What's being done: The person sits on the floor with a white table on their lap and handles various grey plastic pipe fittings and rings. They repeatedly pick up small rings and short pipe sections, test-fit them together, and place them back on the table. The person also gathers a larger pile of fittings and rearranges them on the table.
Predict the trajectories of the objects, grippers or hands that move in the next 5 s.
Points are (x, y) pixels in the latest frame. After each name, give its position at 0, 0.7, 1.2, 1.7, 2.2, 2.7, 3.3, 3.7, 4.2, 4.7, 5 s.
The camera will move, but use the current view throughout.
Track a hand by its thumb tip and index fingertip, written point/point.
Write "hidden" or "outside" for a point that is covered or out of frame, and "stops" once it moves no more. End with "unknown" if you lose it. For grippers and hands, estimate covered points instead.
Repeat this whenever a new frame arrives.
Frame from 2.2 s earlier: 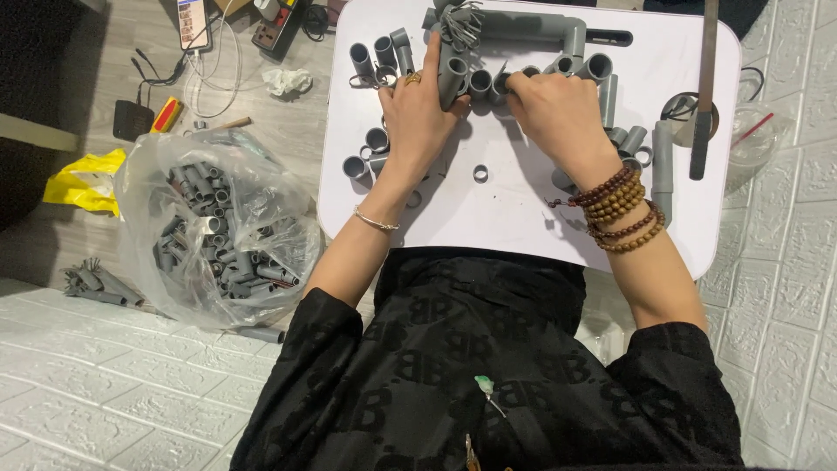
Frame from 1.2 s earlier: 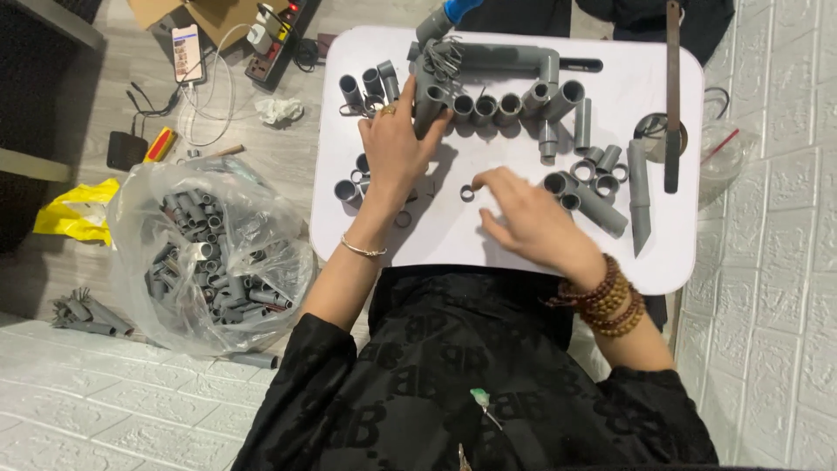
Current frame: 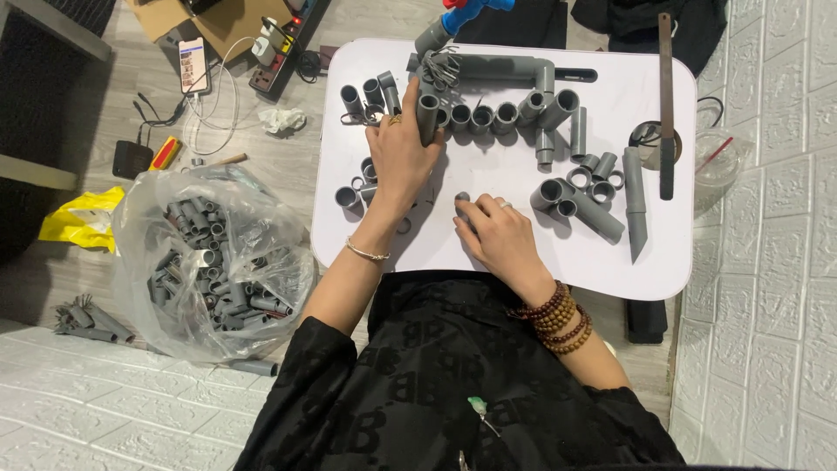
small grey plastic ring: (462, 200) (445, 213) (452, 206) (460, 199) (462, 192) (464, 195) (470, 198) (469, 203) (471, 205) (474, 207) (468, 213)
wide grey plastic ring: hidden (500, 221) (494, 222) (489, 222) (487, 230) (482, 235) (505, 241) (512, 249) (536, 241) (524, 231) (515, 231)
long grey pipe section: (428, 116) (450, 130) (450, 130) (450, 130) (450, 130) (450, 130) (450, 130) (450, 130) hidden hidden hidden
left hand: (437, 133)/(412, 77) (468, 143)/(412, 82) (475, 224)/(473, 203) (481, 223)/(482, 205) (478, 215)/(481, 201) (468, 209)/(468, 186) (472, 212)/(470, 188) (464, 211)/(469, 192) (476, 209)/(475, 197) (467, 217)/(473, 198) (469, 223)/(468, 204)
right hand: (459, 218)/(461, 203) (493, 230)/(496, 203) (490, 227)/(497, 209) (485, 223)/(490, 204) (494, 227)/(495, 207) (480, 242)/(483, 225) (505, 242)/(509, 226) (515, 243)/(519, 228) (539, 238)/(546, 219) (522, 242)/(530, 220) (513, 243)/(529, 213)

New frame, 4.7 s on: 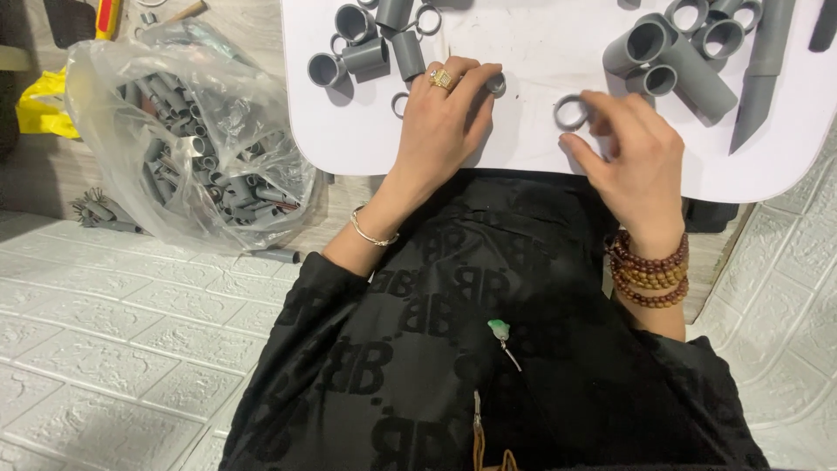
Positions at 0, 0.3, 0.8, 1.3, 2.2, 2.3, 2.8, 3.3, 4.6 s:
small grey plastic ring: (496, 84) (487, 94) (472, 94) (475, 86) (480, 70) (478, 74) (510, 80) (513, 82) (549, 85)
wide grey plastic ring: (570, 113) (556, 114) (557, 105) (553, 105) (601, 121) (599, 116) (527, 101) (528, 98) (531, 87)
left hand: (488, 99)/(495, 68) (490, 108)/(487, 79) (480, 102)/(479, 65) (457, 64)/(445, 22) (477, 77)/(479, 55) (476, 84)/(481, 62) (505, 94)/(520, 64) (501, 93)/(515, 69) (540, 98)/(546, 73)
right hand: (565, 129)/(580, 94) (552, 131)/(579, 85) (538, 114)/(567, 72) (549, 119)/(570, 83) (597, 134)/(612, 100) (594, 128)/(609, 94) (525, 114)/(531, 77) (527, 109)/(531, 71) (548, 99)/(555, 70)

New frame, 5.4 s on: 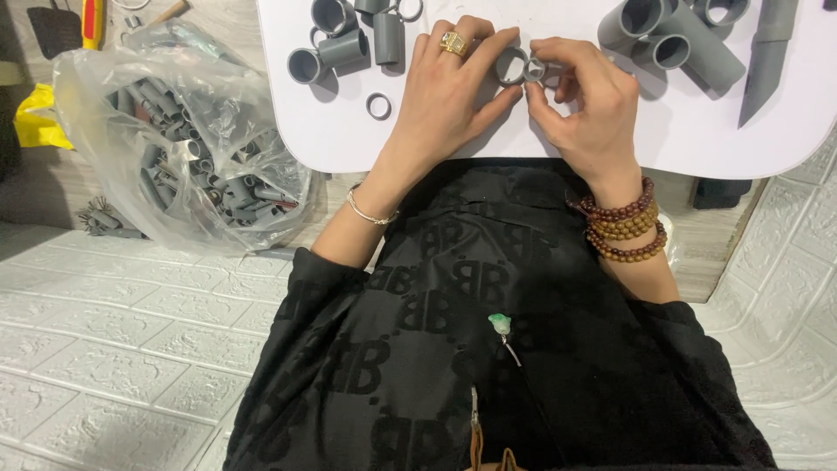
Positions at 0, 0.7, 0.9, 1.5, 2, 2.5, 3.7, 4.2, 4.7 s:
small grey plastic ring: (534, 71) (537, 71) (535, 70) (539, 69) (537, 64) (525, 68) (487, 61) stops
wide grey plastic ring: (511, 67) (508, 64) (506, 62) (496, 54) (470, 45) (449, 42) (438, 47) stops
short grey pipe section: (306, 65) (306, 65) (306, 65) (306, 65) (306, 65) (306, 65) (306, 65) (306, 65) (292, 96)
left hand: (515, 85)/(514, 29) (511, 79)/(520, 36) (512, 79)/(520, 34) (501, 68)/(508, 22) (471, 57)/(475, 8) (459, 58)/(451, 7) (458, 55)/(429, 4) (297, 67)/(254, 27) (338, 89)/(302, 29)
right hand: (531, 84)/(534, 50) (535, 80)/(536, 54) (533, 81)/(534, 53) (536, 83)/(540, 52) (538, 78)/(538, 47) (525, 79)/(525, 47) (532, 69)/(530, 68) (524, 77)/(525, 62) (526, 79)/(523, 63)

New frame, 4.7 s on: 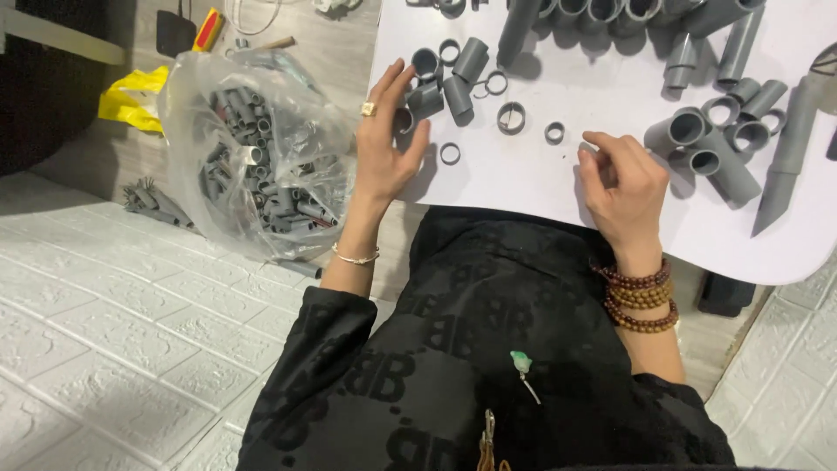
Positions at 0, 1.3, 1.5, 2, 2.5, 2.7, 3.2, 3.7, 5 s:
small grey plastic ring: (555, 132) (555, 132) (555, 132) (555, 132) (555, 132) (555, 132) (554, 128) hidden (492, 120)
wide grey plastic ring: (511, 118) (511, 118) (511, 118) (511, 118) (511, 118) (511, 118) (512, 108) hidden (470, 107)
short grey pipe section: (458, 99) (467, 93) (494, 111) (559, 154) (619, 194) (631, 201) (640, 203) (640, 203) (618, 192)
short grey pipe section: (403, 120) (411, 106) (413, 103) (421, 78) (405, 112) (401, 115) (391, 122) stops
left hand: (423, 123)/(411, 70) (428, 113)/(417, 84) (433, 109)/(422, 82) (435, 94)/(426, 65) (442, 93)/(432, 51) (480, 98)/(481, 61) (556, 161)/(570, 133) (525, 151)/(524, 118) (470, 104)/(471, 86)
right hand: (585, 151)/(586, 138) (459, 100)/(462, 108) (460, 95)/(460, 104) (470, 109)/(466, 103) (626, 195)/(617, 181) (647, 199)/(639, 189) (735, 207)/(749, 188) (717, 191)/(749, 168) (596, 198)/(627, 169)

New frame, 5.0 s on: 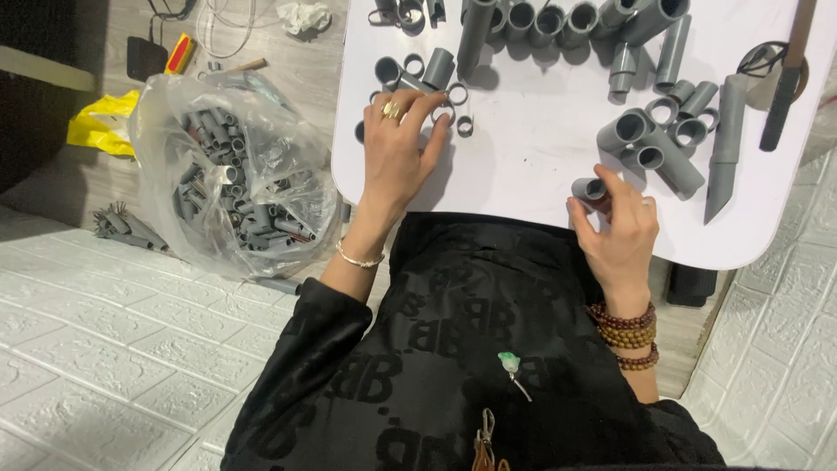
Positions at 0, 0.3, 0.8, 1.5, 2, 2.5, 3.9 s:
short grey pipe section: (588, 190) (583, 191) (589, 182) (584, 171) (584, 170) (574, 173) (573, 168)
grey pipe section with angled end: outside outside outside hidden hidden hidden (548, 163)
left hand: (445, 115)/(444, 98) (419, 117)/(421, 99) (401, 106)/(382, 72) (366, 89)/(352, 56) (379, 33)/(362, 22) unknown
right hand: (569, 196)/(595, 168) (565, 194)/(587, 168) (577, 184)/(597, 162) (585, 183)/(617, 150) (573, 183)/(599, 157) (560, 179)/(584, 156) (558, 175)/(577, 147)

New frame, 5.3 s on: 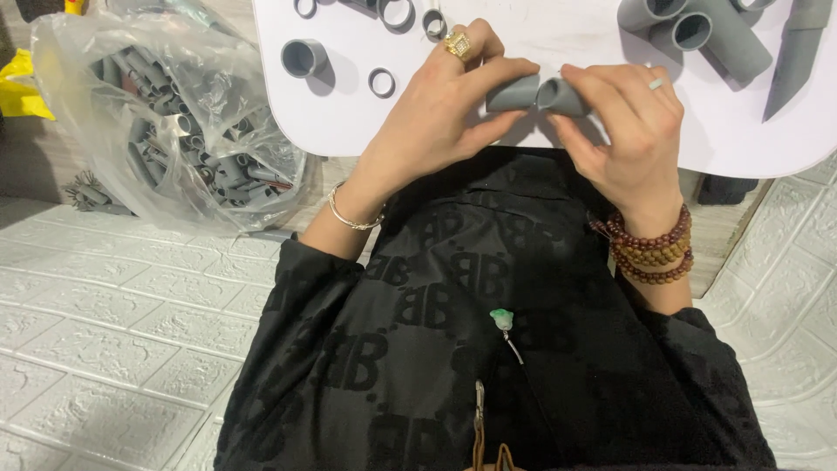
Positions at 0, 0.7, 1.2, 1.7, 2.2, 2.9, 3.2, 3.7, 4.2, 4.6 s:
short grey pipe section: (562, 97) (583, 78) (584, 73) (536, 55) (550, 58) (562, 59) (570, 59) (544, 54) stops
grey pipe section with angled end: (513, 94) (451, 68) (453, 61) (506, 68) (514, 39) (464, 36) (475, 39) (520, 40) (510, 40) (502, 38)
left hand: (517, 112)/(531, 70) (460, 85)/(460, 38) (468, 81)/(459, 41) (514, 98)/(508, 51) (513, 66)/(521, 10) (470, 61)/(464, 6) (475, 56)/(478, 11) (513, 59)/(525, 6) (506, 64)/(519, 9) (505, 60)/(520, 12)
right hand: (553, 108)/(563, 72) (560, 96)/(590, 43) (561, 85)/(582, 48) (523, 77)/(531, 34) (536, 73)/(546, 21) (540, 67)/(564, 25) (554, 61)/(577, 34) (534, 63)/(547, 23) (536, 69)/(551, 29) (544, 72)/(562, 29)

